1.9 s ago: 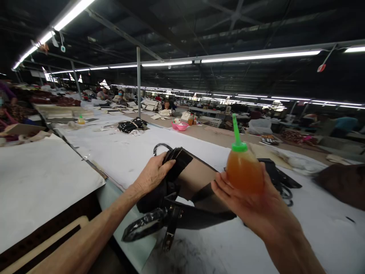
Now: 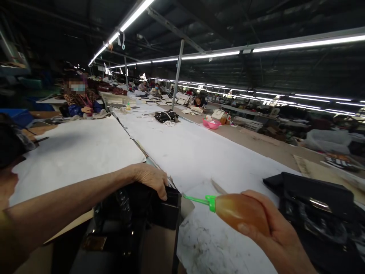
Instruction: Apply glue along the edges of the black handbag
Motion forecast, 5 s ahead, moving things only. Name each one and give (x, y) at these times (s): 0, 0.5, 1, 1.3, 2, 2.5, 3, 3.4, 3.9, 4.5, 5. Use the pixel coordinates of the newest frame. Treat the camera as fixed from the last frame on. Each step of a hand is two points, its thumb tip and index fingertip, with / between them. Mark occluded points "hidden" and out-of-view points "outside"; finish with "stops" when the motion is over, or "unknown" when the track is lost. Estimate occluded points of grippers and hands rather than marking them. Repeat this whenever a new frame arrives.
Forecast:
black handbag with tan lining: (134, 232) (129, 233) (131, 234) (133, 233) (135, 233) (137, 232) (140, 231) (141, 231) (142, 230) (144, 230) (147, 230)
glue bottle with green nozzle: (240, 212) (227, 209) (226, 212) (225, 213) (228, 213) (233, 212) (228, 216) (227, 213) (226, 219) (229, 215) (226, 224)
left hand: (165, 200)/(160, 201) (161, 203)/(157, 203) (161, 203)/(157, 203) (162, 203)/(158, 204) (166, 201)/(161, 202) (168, 201)/(163, 203) (168, 200)/(163, 200) (169, 199)/(163, 198) (169, 197)/(165, 197) stops
right hand: (239, 216)/(241, 196) (227, 217)/(229, 195) (227, 220)/(229, 198) (225, 218)/(227, 198) (228, 217)/(230, 199) (232, 217)/(236, 199) (226, 219)/(229, 201) (228, 215)/(228, 204) (225, 222)/(226, 208) (228, 217)/(232, 203) (226, 228)/(227, 213)

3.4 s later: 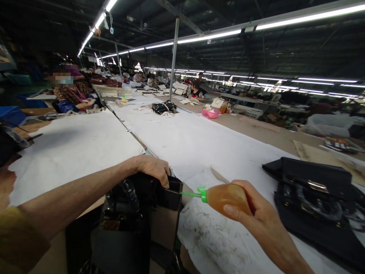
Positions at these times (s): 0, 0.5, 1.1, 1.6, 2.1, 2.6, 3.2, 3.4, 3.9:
black handbag with tan lining: (140, 221) (140, 219) (143, 220) (146, 219) (146, 218) (148, 219) (148, 218) (149, 216) (162, 175)
glue bottle with green nozzle: (226, 199) (225, 206) (229, 201) (226, 210) (224, 223) (221, 234) (219, 240) (219, 241) (230, 216)
left hand: (167, 189)/(162, 188) (167, 186)/(163, 187) (170, 187)/(165, 188) (170, 186)/(166, 186) (170, 185)/(165, 186) (171, 184)/(167, 186) (173, 183)/(168, 185) (172, 182)/(167, 184) (184, 156)/(178, 158)
right hand: (227, 201)/(228, 190) (224, 209)/(225, 195) (227, 204)/(231, 189) (225, 214)/(227, 199) (222, 228)/(223, 209) (219, 239)/(220, 221) (216, 244)/(217, 225) (216, 246)/(216, 229) (232, 212)/(229, 210)

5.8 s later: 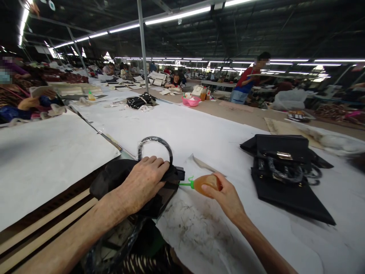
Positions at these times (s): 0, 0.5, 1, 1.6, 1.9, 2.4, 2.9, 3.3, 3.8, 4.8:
glue bottle with green nozzle: (206, 185) (205, 188) (205, 190) (204, 191) (204, 193) (203, 199) (203, 206) (202, 215) (206, 214) (207, 219)
left hand: (162, 181)/(167, 172) (159, 189)/(167, 174) stops
right hand: (204, 185)/(207, 180) (204, 188)/(206, 184) (204, 187)/(206, 187) (204, 189)/(205, 186) (204, 190)/(206, 190) (204, 197)/(206, 197) (203, 203)/(205, 203) (203, 211)/(203, 211) (207, 207)/(203, 210) (206, 218)/(208, 213)

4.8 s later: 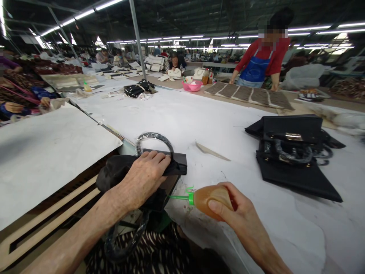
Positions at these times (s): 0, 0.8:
glue bottle with green nozzle: (211, 200) (208, 182)
right hand: (211, 199)/(213, 195) (204, 183)/(211, 177)

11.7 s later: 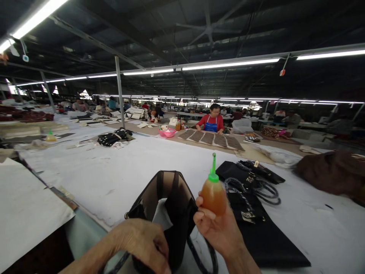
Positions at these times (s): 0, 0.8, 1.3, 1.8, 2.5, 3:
glue bottle with green nozzle: (213, 196) (210, 199) (236, 203) (273, 210) (197, 183) (200, 183)
black handbag with tan lining: (164, 217) (157, 210) (155, 210) (147, 238) (145, 262) (149, 251)
left hand: (171, 262)/(164, 261) (194, 208)/(176, 215) (188, 210)/(180, 203) (177, 249)/(172, 257) outside (125, 243)/(132, 240)
right hand: (219, 189)/(206, 193) (214, 196)/(203, 193) unknown

